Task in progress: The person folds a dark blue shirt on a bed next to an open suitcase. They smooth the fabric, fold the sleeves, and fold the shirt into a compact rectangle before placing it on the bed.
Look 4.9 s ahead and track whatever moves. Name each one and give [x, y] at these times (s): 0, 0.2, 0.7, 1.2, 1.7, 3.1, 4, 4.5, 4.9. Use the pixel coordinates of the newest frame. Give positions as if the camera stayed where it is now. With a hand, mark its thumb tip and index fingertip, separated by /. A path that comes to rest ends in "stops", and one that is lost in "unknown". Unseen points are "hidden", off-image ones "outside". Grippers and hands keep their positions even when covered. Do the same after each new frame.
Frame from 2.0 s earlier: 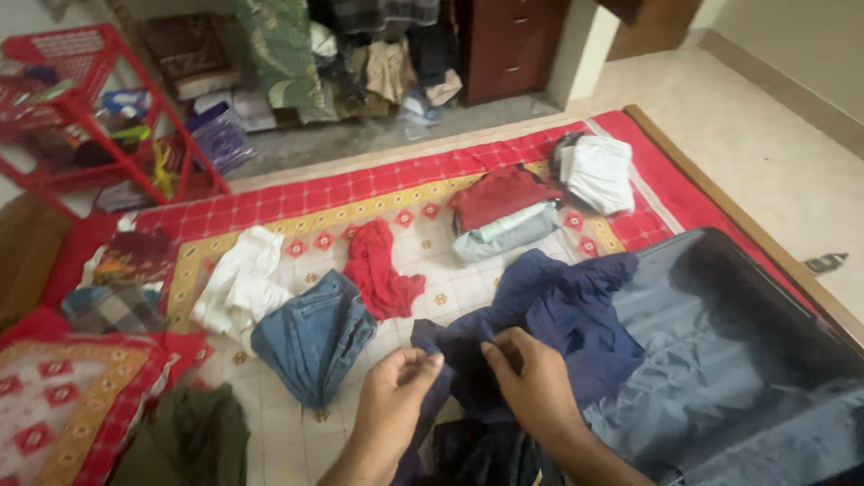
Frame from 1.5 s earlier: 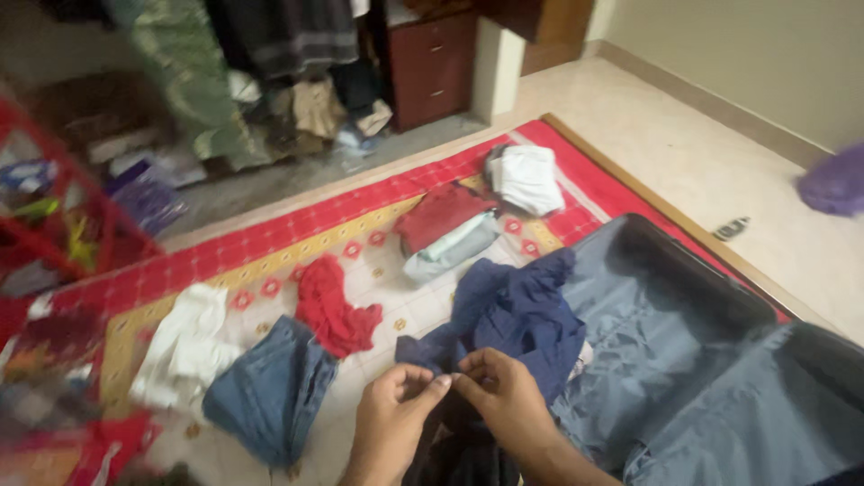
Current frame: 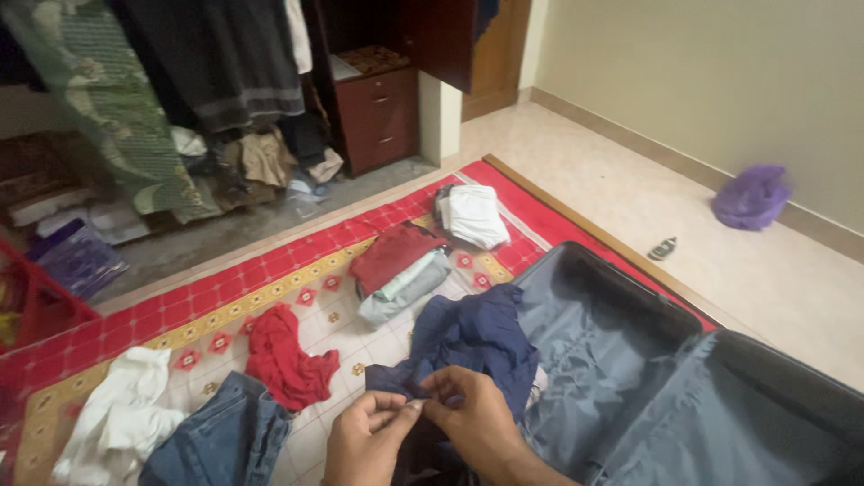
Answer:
dark blue shirt: [462, 354] [459, 354] [458, 352] [456, 359] [447, 364] [435, 374] [420, 388] [411, 376] [402, 381]
left hand: [415, 404]/[404, 406] [404, 406]/[391, 413] [394, 414]/[385, 415] [392, 422]/[370, 401] [387, 425]/[351, 387] [340, 425]/[325, 428] [286, 396]/[293, 392] [253, 366]/[268, 378] [295, 380]/[272, 363]
right hand: [426, 404]/[427, 390] [413, 401]/[416, 394] [402, 398]/[410, 387] [404, 418]/[398, 393] [392, 416]/[389, 396] [413, 445]/[405, 422] [434, 446]/[403, 424] [427, 429]/[403, 415] [409, 399]/[394, 396]

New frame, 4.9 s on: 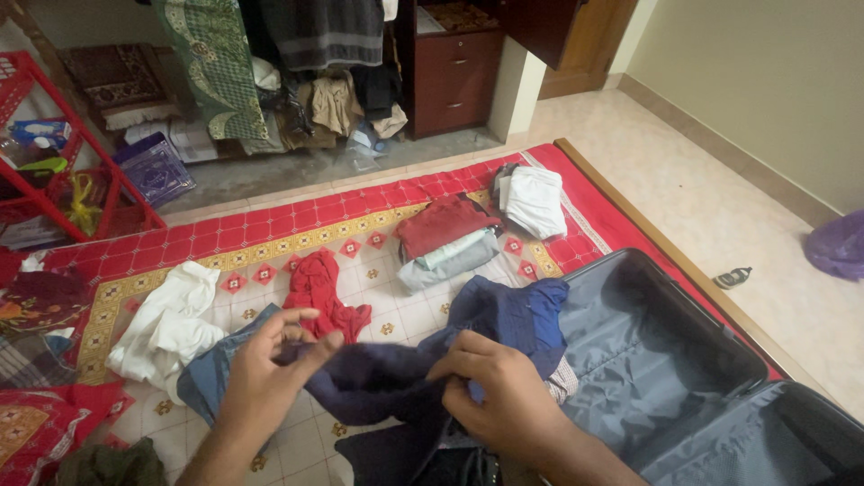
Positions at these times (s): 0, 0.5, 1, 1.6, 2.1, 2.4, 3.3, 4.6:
dark blue shirt: [445, 364] [473, 354] [467, 356] [453, 361] [440, 368] stops
left hand: [339, 339]/[318, 316] [419, 410]/[414, 384] [414, 396]/[411, 366] [414, 381]/[411, 375] [403, 373]/[404, 369] [390, 360]/[389, 353] [396, 364]/[388, 347] [411, 391]/[405, 375]
right hand: [453, 385]/[437, 378] [433, 400]/[418, 390] [435, 383]/[421, 370] [434, 382]/[415, 372] [437, 385]/[423, 361] [434, 386]/[423, 368] [437, 392]/[426, 376] [444, 392]/[437, 380]

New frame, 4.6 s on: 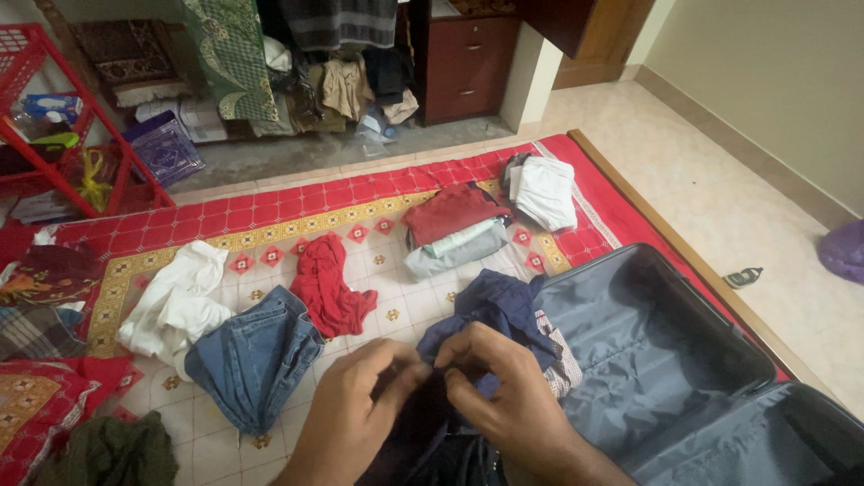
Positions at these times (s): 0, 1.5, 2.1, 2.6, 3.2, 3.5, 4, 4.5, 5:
dark blue shirt: [452, 358] [435, 363] [390, 340] [368, 329] [384, 365] [393, 378] [396, 389] [391, 398] [402, 394]
left hand: [420, 375]/[414, 360] [386, 325]/[380, 320] [309, 250]/[302, 246] [339, 224]/[337, 217] [420, 291]/[410, 282] [423, 312]/[414, 299] [425, 331]/[409, 320] [428, 345]/[411, 331] [436, 358]/[419, 345]
right hand: [453, 377]/[447, 365] [444, 389]/[449, 366] [472, 383]/[452, 366] [451, 409]/[444, 378] [403, 353]/[419, 320] [444, 345]/[432, 320] [427, 366]/[430, 334] [435, 358]/[435, 340] [453, 367]/[446, 344]

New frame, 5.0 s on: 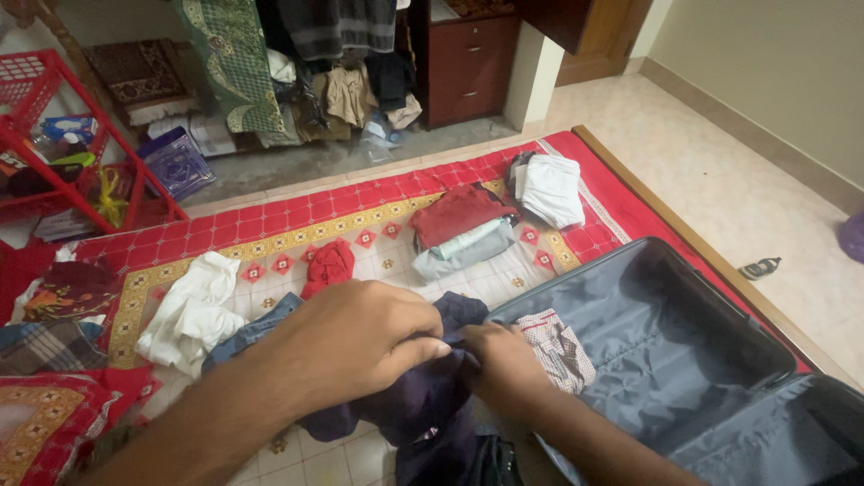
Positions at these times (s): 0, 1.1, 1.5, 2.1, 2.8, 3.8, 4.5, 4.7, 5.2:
dark blue shirt: [412, 394] [408, 403] [420, 398] [424, 418] [411, 418] [387, 396] [372, 391] [370, 385] [381, 391]
left hand: [440, 356]/[424, 344] [381, 360]/[371, 352] [371, 352]/[363, 346] [408, 395]/[401, 376] [411, 396]/[404, 377] [350, 356]/[342, 343] [361, 345]/[354, 329] [359, 344]/[348, 328] [314, 383]/[303, 340]
right hand: [463, 366]/[456, 343] [517, 406]/[503, 391] [615, 411]/[615, 395] [476, 403]/[456, 371] [445, 399]/[430, 374] [488, 433]/[468, 411] [406, 423]/[427, 408] [425, 417]/[433, 416] [476, 381]/[479, 375]

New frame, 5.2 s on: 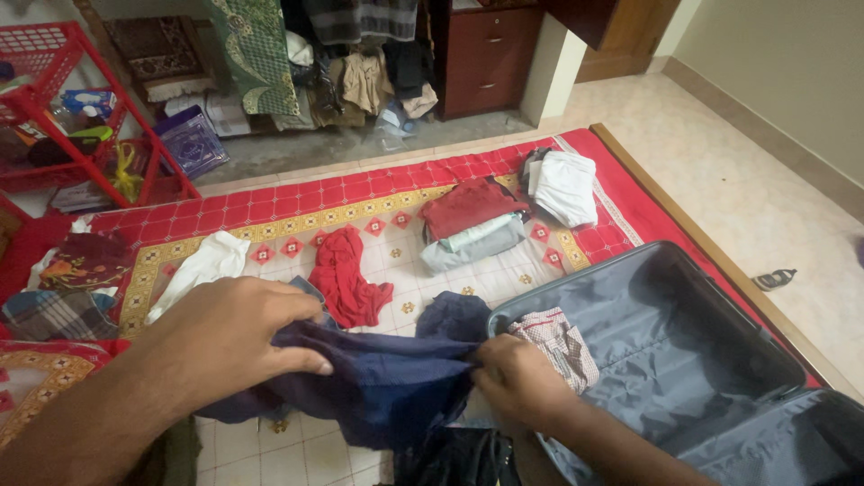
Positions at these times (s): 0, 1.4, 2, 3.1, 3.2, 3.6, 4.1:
dark blue shirt: [385, 381] [361, 344] [355, 355] [387, 398] [375, 374] [362, 336] [408, 398]
left hand: [320, 369]/[310, 325] [320, 294]/[323, 257] [263, 287]/[266, 253] [253, 360]/[257, 338] [249, 320]/[251, 298] [278, 245]/[296, 221] [416, 325]/[442, 323]
right hand: [480, 375]/[483, 370] [437, 413]/[448, 398] [485, 398]/[493, 393] [581, 429]/[584, 423] [575, 437]/[574, 432] [519, 463]/[520, 460] [459, 308]/[424, 302]

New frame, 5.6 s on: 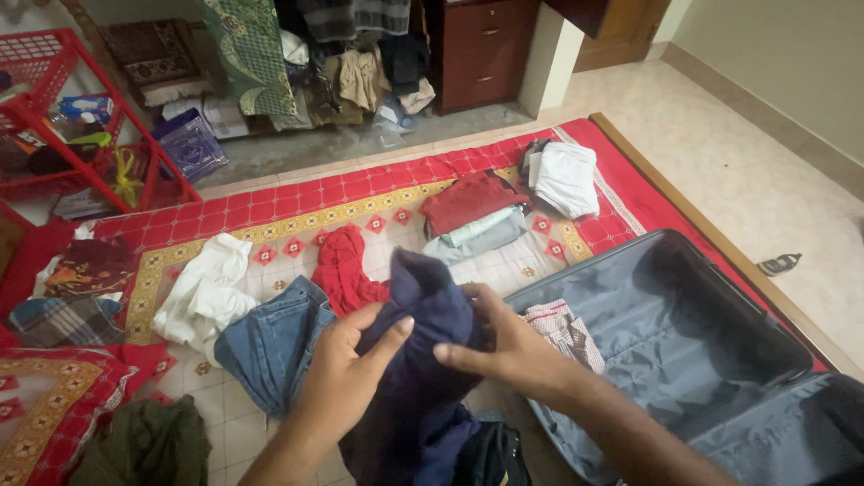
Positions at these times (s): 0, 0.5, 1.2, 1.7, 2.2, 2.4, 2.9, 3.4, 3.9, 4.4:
dark blue shirt: [419, 378] [400, 386] [392, 393] [380, 374] [387, 366] [381, 368] [370, 362] [378, 359] [407, 356] [402, 363]
left hand: [410, 323]/[402, 306] [407, 354]/[394, 310] [390, 325]/[403, 326] [329, 294]/[327, 316] [320, 277]/[340, 292] [306, 270]/[329, 273] [286, 269]/[329, 271] [293, 268]/[318, 273] [365, 337]/[342, 310] [311, 279]/[335, 287]
right hand: [441, 350]/[449, 298] [456, 350]/[442, 324] [409, 323]/[406, 321] [438, 317]/[443, 318] [435, 299]/[420, 310] [418, 320]/[426, 310] [415, 315]/[425, 289] [435, 287]/[427, 309] [501, 247]/[486, 205] [485, 269]/[464, 288]

